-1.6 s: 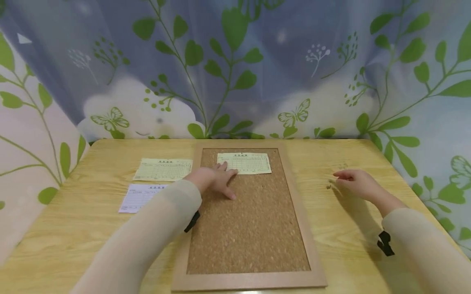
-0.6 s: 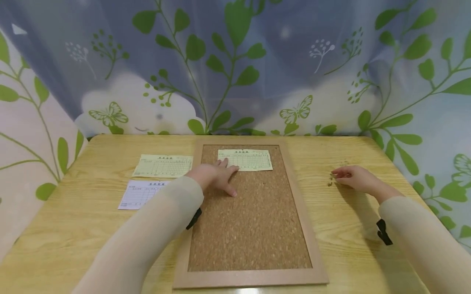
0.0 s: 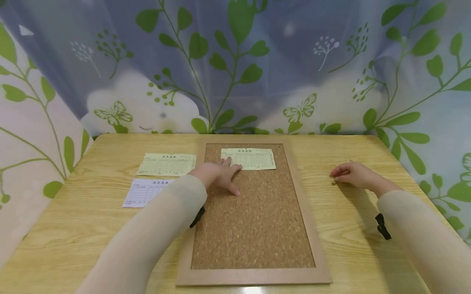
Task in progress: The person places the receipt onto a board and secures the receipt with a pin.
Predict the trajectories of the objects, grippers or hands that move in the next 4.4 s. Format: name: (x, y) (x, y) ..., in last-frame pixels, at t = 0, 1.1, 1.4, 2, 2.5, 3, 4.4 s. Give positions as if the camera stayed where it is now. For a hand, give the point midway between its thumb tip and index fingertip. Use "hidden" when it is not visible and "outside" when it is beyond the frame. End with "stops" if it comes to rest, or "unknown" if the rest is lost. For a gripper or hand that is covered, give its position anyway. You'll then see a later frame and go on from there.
small metal pin: (333, 176) (333, 177) (333, 177) (333, 179) (327, 174) (305, 166) (274, 151)
right hand: (327, 176) (328, 176) (328, 177) (328, 178) (322, 173) (303, 164) (273, 150)

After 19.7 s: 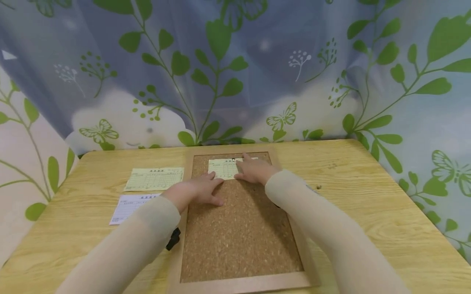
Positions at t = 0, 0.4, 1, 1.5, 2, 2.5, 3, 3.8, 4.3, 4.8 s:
white paper receipt: (136, 207) (136, 207) (136, 207) (136, 207) (136, 207) (136, 207) (136, 207) (136, 207) (136, 207) (148, 210)
left hand: (225, 188) (223, 191) (219, 198) (210, 197) (187, 199) (170, 202) (153, 205) (131, 210) stops
right hand: (235, 168) (244, 175) (251, 184) (247, 190) (238, 193) (230, 196) (219, 199) (203, 206) (195, 208) (190, 211)

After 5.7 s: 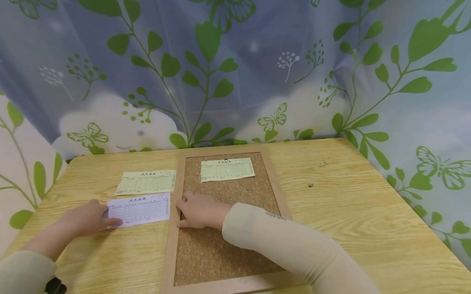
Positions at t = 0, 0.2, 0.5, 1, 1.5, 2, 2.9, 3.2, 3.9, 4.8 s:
white paper receipt: (138, 210) (137, 209) (134, 209) (135, 217) (134, 204) (138, 198) (142, 202) (141, 203) (143, 187) (155, 170)
left hand: (122, 213) (120, 210) (118, 208) (119, 208) (116, 209) (118, 204) (115, 209) (116, 213) (119, 208) (120, 214)
right hand: (181, 213) (181, 214) (182, 215) (180, 211) (173, 200) (167, 202) (174, 200) (175, 198) (181, 197) (181, 195)

